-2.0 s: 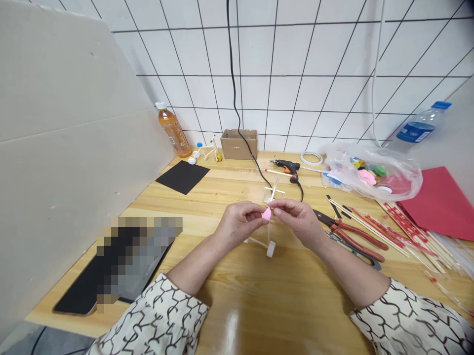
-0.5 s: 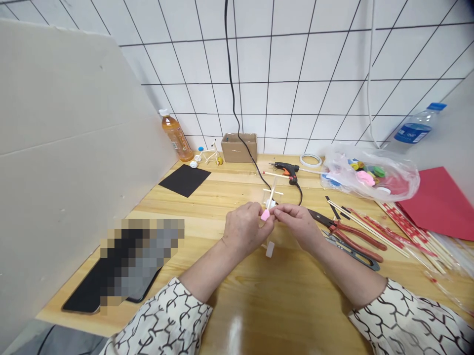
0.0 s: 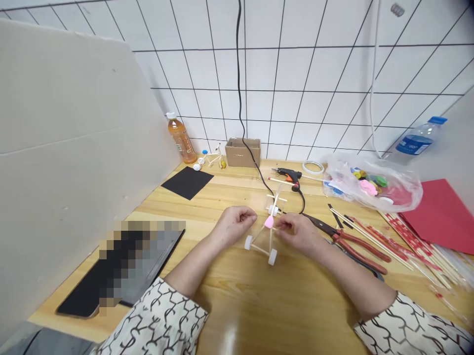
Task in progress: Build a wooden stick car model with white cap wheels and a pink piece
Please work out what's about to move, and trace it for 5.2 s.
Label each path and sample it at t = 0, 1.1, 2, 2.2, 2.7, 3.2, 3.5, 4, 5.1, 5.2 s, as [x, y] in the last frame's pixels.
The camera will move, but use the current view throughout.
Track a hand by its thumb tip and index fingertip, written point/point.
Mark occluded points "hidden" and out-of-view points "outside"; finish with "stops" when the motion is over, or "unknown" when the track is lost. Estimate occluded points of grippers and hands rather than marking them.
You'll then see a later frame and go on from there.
wooden stick car model with white wheels and pink seat: [269, 223] [261, 216] [259, 208] [260, 208] [251, 192] [239, 170] [236, 165] stops
black square sheet: [188, 182] [188, 182] [188, 182] [188, 182] [188, 182] [188, 182] [188, 182] [188, 182] [181, 199] [178, 192]
left hand: [257, 218]/[258, 222] [262, 227]/[266, 228] [257, 213]/[262, 211] [259, 212]/[265, 214] [249, 197]/[255, 197] [237, 175]/[240, 177] [235, 170]/[237, 172] [234, 168]/[236, 170] [188, 199]/[185, 196] [203, 188]/[200, 187]
right hand: [278, 232]/[274, 230] [270, 219]/[264, 221] [288, 228]/[284, 231] [288, 229]/[283, 232] [288, 230]/[283, 234] stops

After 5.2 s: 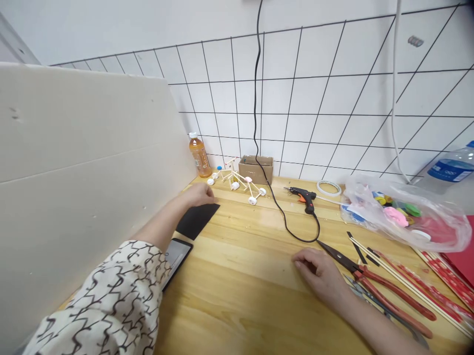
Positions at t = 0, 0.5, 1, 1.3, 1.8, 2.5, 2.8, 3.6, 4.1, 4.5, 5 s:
wooden stick car model with white wheels and pink seat: [247, 180] [247, 180] [244, 180] [243, 180] [237, 180] [224, 177] [223, 176] [223, 177] [228, 180] [251, 206] [270, 247]
left hand: [214, 204]/[212, 203] [246, 187]/[245, 184] unknown
right hand: [297, 261]/[293, 267] [296, 261]/[293, 268] [296, 261]/[293, 268] [296, 262]/[293, 268] [296, 262]/[293, 269] [296, 262]/[293, 268] [295, 262]/[293, 268] [296, 262]/[293, 268] [295, 262]/[293, 268] [296, 263]/[293, 269] [293, 254]/[289, 257]

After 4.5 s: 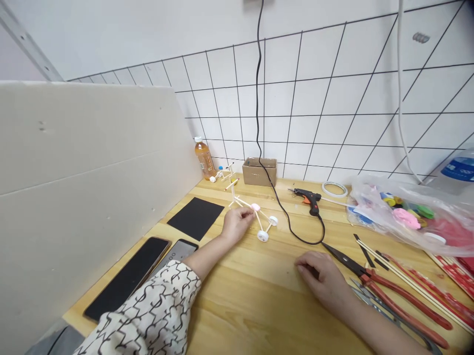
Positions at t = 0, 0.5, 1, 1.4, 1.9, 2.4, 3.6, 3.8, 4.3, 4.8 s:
wooden stick car model with white wheels and pink seat: [254, 208] [272, 248] stops
left hand: [255, 215]/[255, 217] [268, 251]/[275, 252] [269, 253]/[271, 243] [275, 251]/[280, 245] [274, 253]/[277, 243] [274, 252]/[278, 246] stops
right hand: [300, 265]/[297, 271] [296, 256]/[293, 259] [281, 244]/[279, 248] [276, 244]/[277, 250] [284, 251]/[277, 249] [285, 257]/[272, 248] [290, 260]/[271, 247] [291, 262]/[271, 247] [294, 264]/[271, 248] [287, 246]/[280, 246]

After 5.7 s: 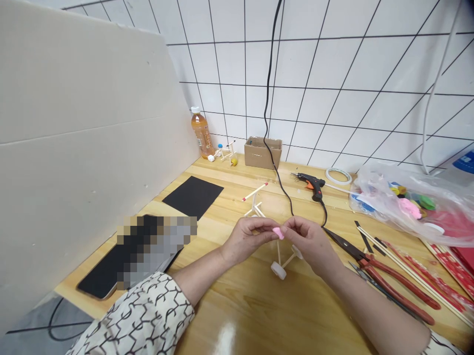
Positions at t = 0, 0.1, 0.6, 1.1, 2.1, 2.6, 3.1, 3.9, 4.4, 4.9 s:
right hand: [277, 228]/[284, 237] [278, 227]/[285, 237] [289, 233]/[282, 236] [288, 234]/[280, 236] [283, 229]/[284, 235] [281, 234]/[289, 248] [275, 234]/[289, 248] [278, 234]/[289, 249] [294, 252]/[279, 231] [295, 251]/[278, 230]

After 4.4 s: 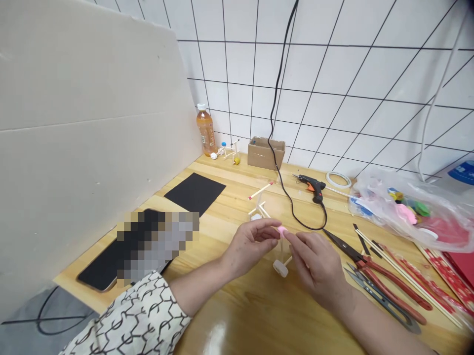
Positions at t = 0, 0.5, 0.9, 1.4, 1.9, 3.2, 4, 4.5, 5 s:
right hand: [296, 250]/[283, 230] [297, 250]/[282, 229] [296, 249]/[283, 229] [296, 247]/[285, 230] [287, 241]/[282, 235] [298, 242]/[287, 241] [293, 243]/[288, 236] [289, 242]/[287, 238] [286, 241]/[287, 238]

